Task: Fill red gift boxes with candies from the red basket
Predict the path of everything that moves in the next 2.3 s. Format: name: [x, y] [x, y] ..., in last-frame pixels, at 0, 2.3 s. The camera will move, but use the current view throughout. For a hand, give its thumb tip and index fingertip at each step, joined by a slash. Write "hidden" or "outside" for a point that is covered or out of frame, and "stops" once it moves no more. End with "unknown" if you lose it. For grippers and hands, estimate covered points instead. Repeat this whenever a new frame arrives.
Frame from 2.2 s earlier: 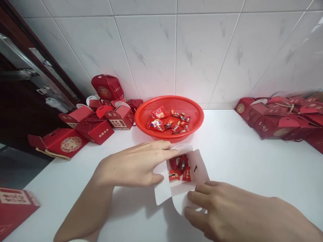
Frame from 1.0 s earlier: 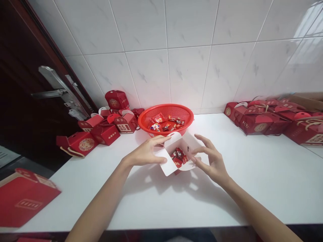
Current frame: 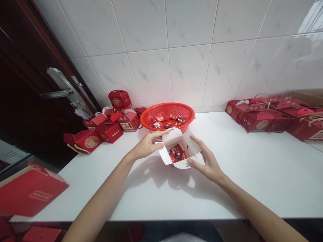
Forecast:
left hand: [166, 145]/[172, 132] [169, 126]/[174, 127]
right hand: [187, 158]/[190, 135] [183, 166]/[188, 139]

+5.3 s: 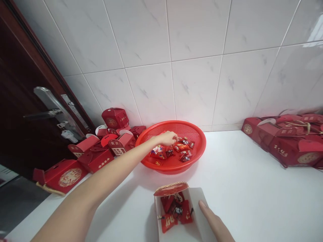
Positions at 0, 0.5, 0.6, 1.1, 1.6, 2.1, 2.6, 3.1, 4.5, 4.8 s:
small red gift box with rope handle: hidden hidden [178, 212] [181, 209] [181, 215] [182, 216] [182, 218] [193, 215] stops
red and white candy packet: hidden hidden hidden [178, 139] [173, 141] [163, 139] [163, 140] stops
left hand: [177, 142]/[180, 145] [169, 141]/[176, 140] [172, 143]/[179, 140] [175, 141]/[176, 143] [169, 143]/[173, 142] [157, 154]/[158, 151] [174, 158]/[176, 156] [177, 211]/[187, 192] [193, 209]/[191, 184] [195, 212]/[194, 179]

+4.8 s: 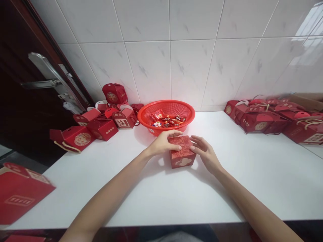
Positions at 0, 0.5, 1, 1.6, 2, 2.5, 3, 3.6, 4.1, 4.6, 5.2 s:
small red gift box with rope handle: [182, 152] [184, 153] [181, 130] [197, 93] [210, 103] [231, 134] [230, 140] [260, 134] [289, 139] [292, 139] hidden
left hand: [182, 149]/[183, 135] [183, 145]/[185, 131] [201, 104]/[190, 109] [216, 61]/[212, 60] [225, 75]/[222, 73] [240, 117]/[245, 116] [236, 123]/[242, 123] [168, 157]/[172, 149] [130, 165]/[136, 161] [133, 168]/[138, 163] [97, 171]/[103, 160]
right hand: [191, 146]/[190, 137] [192, 148]/[196, 135] [207, 136]/[203, 135] [198, 144]/[196, 142] [194, 147]/[192, 148] [199, 151]/[193, 150] [232, 123]/[228, 116] [274, 111]/[271, 113] [297, 104]/[299, 104] [285, 110]/[282, 116] outside

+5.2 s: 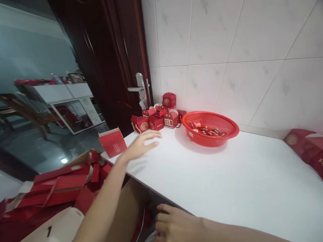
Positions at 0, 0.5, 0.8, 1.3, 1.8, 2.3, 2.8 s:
red gift box with cream interior: [113, 143] [114, 143] [122, 143] [182, 146] [199, 150] [194, 151] [190, 155]
left hand: [160, 143]/[161, 139] [113, 135]/[118, 137] [120, 138]/[124, 140] [171, 144]/[177, 143] [187, 148]/[196, 138] [188, 152]/[188, 138] [196, 156]/[205, 149]
right hand: outside/[163, 241] [162, 241]/[168, 235] [161, 225]/[156, 227] [200, 155]/[200, 156] [207, 150]/[215, 140] [211, 147]/[214, 143] [208, 151]/[207, 147]

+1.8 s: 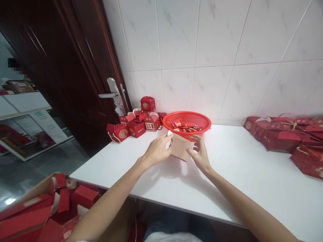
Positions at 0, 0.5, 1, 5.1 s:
red gift box with cream interior: [179, 147] [175, 149] [172, 154] [171, 150]
left hand: [168, 148]/[175, 137] [170, 151]/[169, 139] [177, 154]/[185, 146] [188, 132]/[193, 134]
right hand: [186, 146]/[192, 136] [189, 143]/[192, 139] [186, 147]/[186, 143] unknown

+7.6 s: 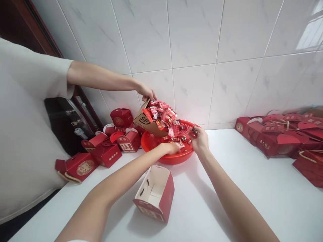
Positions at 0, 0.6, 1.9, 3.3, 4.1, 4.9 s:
bunch of small dark red wrapped candies: [193, 132] [195, 131] [196, 131] [194, 132] [180, 133] [181, 131]
left hand: [178, 154]/[178, 157] [168, 158]/[165, 161] [170, 152]/[165, 156] [173, 143]/[175, 137] [174, 135]/[173, 131] [173, 132]/[173, 130]
right hand: [193, 126]/[195, 128] [196, 127]/[199, 128] [196, 127]/[198, 127] [194, 127]/[197, 127] [173, 137]/[178, 133] [177, 133]/[177, 129]

